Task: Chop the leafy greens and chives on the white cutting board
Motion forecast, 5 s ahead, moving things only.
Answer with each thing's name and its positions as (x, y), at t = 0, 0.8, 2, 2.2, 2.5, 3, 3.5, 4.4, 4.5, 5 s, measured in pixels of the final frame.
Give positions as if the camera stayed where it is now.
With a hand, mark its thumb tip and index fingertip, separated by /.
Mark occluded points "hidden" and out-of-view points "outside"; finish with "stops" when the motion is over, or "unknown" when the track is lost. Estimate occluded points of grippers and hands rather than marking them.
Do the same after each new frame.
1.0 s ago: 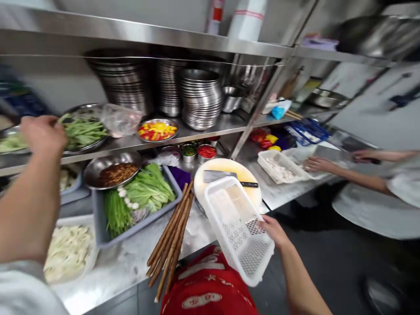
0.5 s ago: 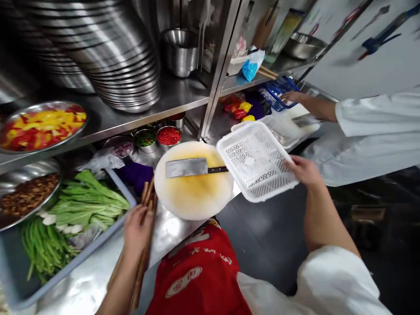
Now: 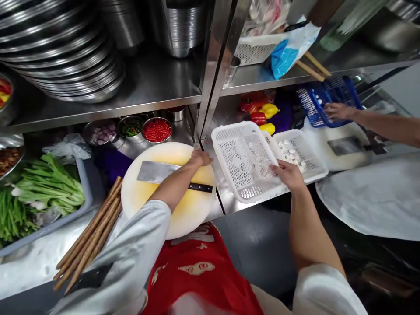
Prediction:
white perforated plastic basket: (248, 162) (233, 158) (219, 155) stops
steel cleaver with black handle: (165, 174) (165, 174) (167, 207) (180, 210) (201, 215) (203, 207) (204, 205) (245, 199) (249, 201) (212, 202)
purple cloth: (114, 164) (114, 164) (114, 164) (119, 160) (125, 154) (151, 183) (145, 164) (190, 178) (197, 198) (134, 165)
right hand: (270, 165)/(269, 164) (246, 157)/(250, 156) (189, 241)/(185, 219) (192, 248)/(192, 229) (210, 248)/(207, 242) (211, 240)/(214, 243) (212, 240)/(215, 245) (235, 243)/(238, 249) (236, 244)/(240, 251) (213, 244)/(218, 247)

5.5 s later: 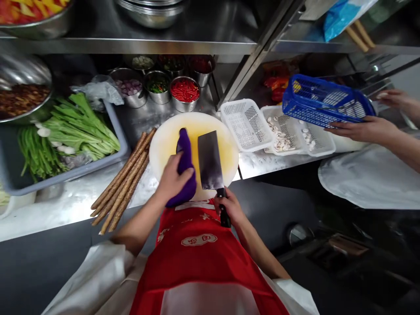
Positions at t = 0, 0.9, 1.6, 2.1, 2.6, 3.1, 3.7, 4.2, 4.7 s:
steel cleaver with black handle: (212, 166) (218, 157) (259, 128) (252, 141) (264, 152) (265, 154) (241, 156) (212, 145) (186, 150)
purple cloth: (184, 169) (187, 197) (187, 201) (195, 161) (205, 107) (214, 98) stops
left hand: (190, 169)/(186, 153) (181, 179)/(187, 180) (190, 217)/(197, 211) (202, 171)/(207, 170) (211, 90)/(211, 90) (210, 97)/(207, 93) (193, 88)/(192, 88) (93, 136)/(99, 140) (115, 135)/(89, 128)
right hand: (215, 200)/(219, 197) (229, 185)/(230, 186) (275, 154)/(261, 168) (263, 162)/(256, 174) (272, 178)/(264, 189) (273, 180)/(266, 190) (257, 179)/(254, 189) (221, 179)/(216, 164) (188, 179)/(189, 167)

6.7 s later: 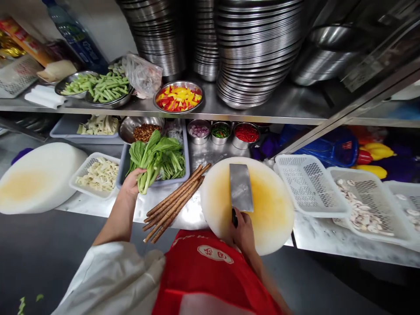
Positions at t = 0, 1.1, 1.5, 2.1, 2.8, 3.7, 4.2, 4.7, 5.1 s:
steel cleaver with black handle: (241, 192) (242, 202) (242, 202) (242, 202) (245, 203) (274, 219) (261, 216) (273, 213) (268, 194)
bunch of leafy greens: (155, 157) (199, 181) (236, 185) (235, 184) (241, 182) (234, 174) (234, 175) (239, 172) (239, 179)
left hand: (147, 171)/(152, 166) (195, 199)/(195, 188) (222, 194)/(221, 178) (217, 193)/(213, 196) (237, 198)/(227, 176) (242, 182)/(223, 171) (242, 184)/(223, 177) (239, 182)/(232, 175) (240, 186)/(231, 177)
right hand: (234, 221)/(234, 209) (196, 209)/(200, 197) (218, 206)/(220, 199) (225, 207)/(228, 209) (219, 210)/(218, 206) (283, 269)/(276, 243) (280, 267)/(265, 235) (290, 264)/(278, 232) (260, 220)/(257, 208)

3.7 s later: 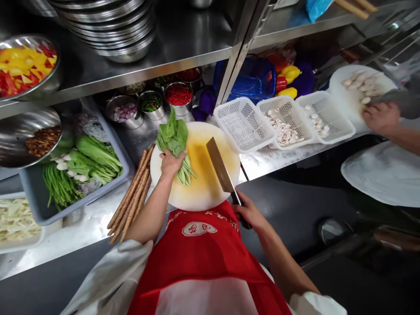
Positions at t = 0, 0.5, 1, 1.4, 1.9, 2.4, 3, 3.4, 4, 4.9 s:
steel cleaver with black handle: (222, 170) (209, 173) (219, 166) (213, 150) (214, 152) (214, 152) (214, 152) (213, 151) (221, 156) (217, 162)
bunch of leafy greens: (175, 146) (174, 147) (177, 142) (178, 149) (180, 150) (180, 151) (182, 153) (181, 153) (179, 148) (165, 161)
left hand: (185, 151)/(167, 148) (186, 152)/(168, 153) (181, 152)/(175, 148) (182, 155)/(174, 150) (189, 166)/(175, 154) (191, 169)/(181, 161) (185, 175)/(181, 176) (181, 168)/(174, 167) (181, 170)/(199, 166) (191, 160)/(184, 150)
right hand: (233, 206)/(228, 188) (230, 207)/(217, 187) (238, 199)/(226, 179) (210, 177)/(206, 167) (194, 170)/(194, 164) (195, 177)/(192, 171) (198, 179)/(194, 175) (218, 174)/(214, 167) (232, 183)/(232, 164) (225, 189)/(220, 184)

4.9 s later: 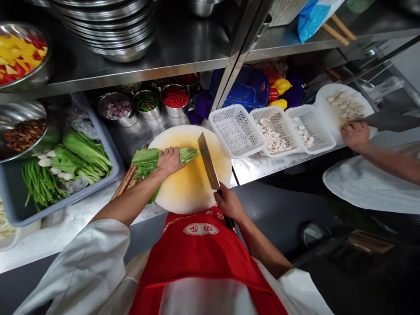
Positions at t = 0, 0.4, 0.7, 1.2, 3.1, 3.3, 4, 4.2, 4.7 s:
steel cleaver with black handle: (210, 166) (198, 166) (192, 159) (193, 157) (216, 165) (217, 165) (212, 161) (209, 160) (162, 162)
bunch of leafy greens: (157, 163) (158, 165) (158, 165) (156, 167) hidden (171, 161) (175, 156) (174, 156) (173, 165)
left hand: (184, 163)/(178, 152) (184, 164)/(179, 153) (183, 164)/(180, 154) (180, 174)/(180, 152) unknown
right hand: (216, 193)/(211, 189) (205, 191)/(203, 185) (197, 180)/(196, 173) (199, 179)/(197, 175) (230, 189)/(224, 187) (230, 189)/(224, 188) (227, 186)/(221, 184) (225, 183)/(219, 181) (189, 166)/(190, 163)

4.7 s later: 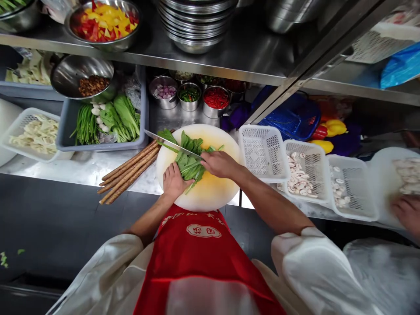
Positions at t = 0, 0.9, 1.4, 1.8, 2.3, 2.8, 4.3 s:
steel cleaver with black handle: (180, 149) (176, 154) (172, 150) (204, 160) (200, 166) (210, 181) (270, 160)
bunch of leafy greens: (188, 157) (184, 155) (185, 154) (190, 154) (193, 153) (191, 151) (214, 141)
cut green stems: hidden hidden hidden hidden hidden (177, 167) (279, 141)
left hand: (191, 178)/(175, 161) (190, 178)/(179, 165) (191, 178)/(178, 166) (197, 183)/(179, 167) (195, 182)/(182, 169) (179, 178)/(168, 164) (262, 151)/(268, 134)
right hand: (202, 163)/(204, 161) (198, 157)/(201, 159) (193, 156)/(196, 157) (226, 180)/(228, 183) (218, 185)/(218, 185) (225, 199)/(226, 204) (269, 166)/(269, 168)

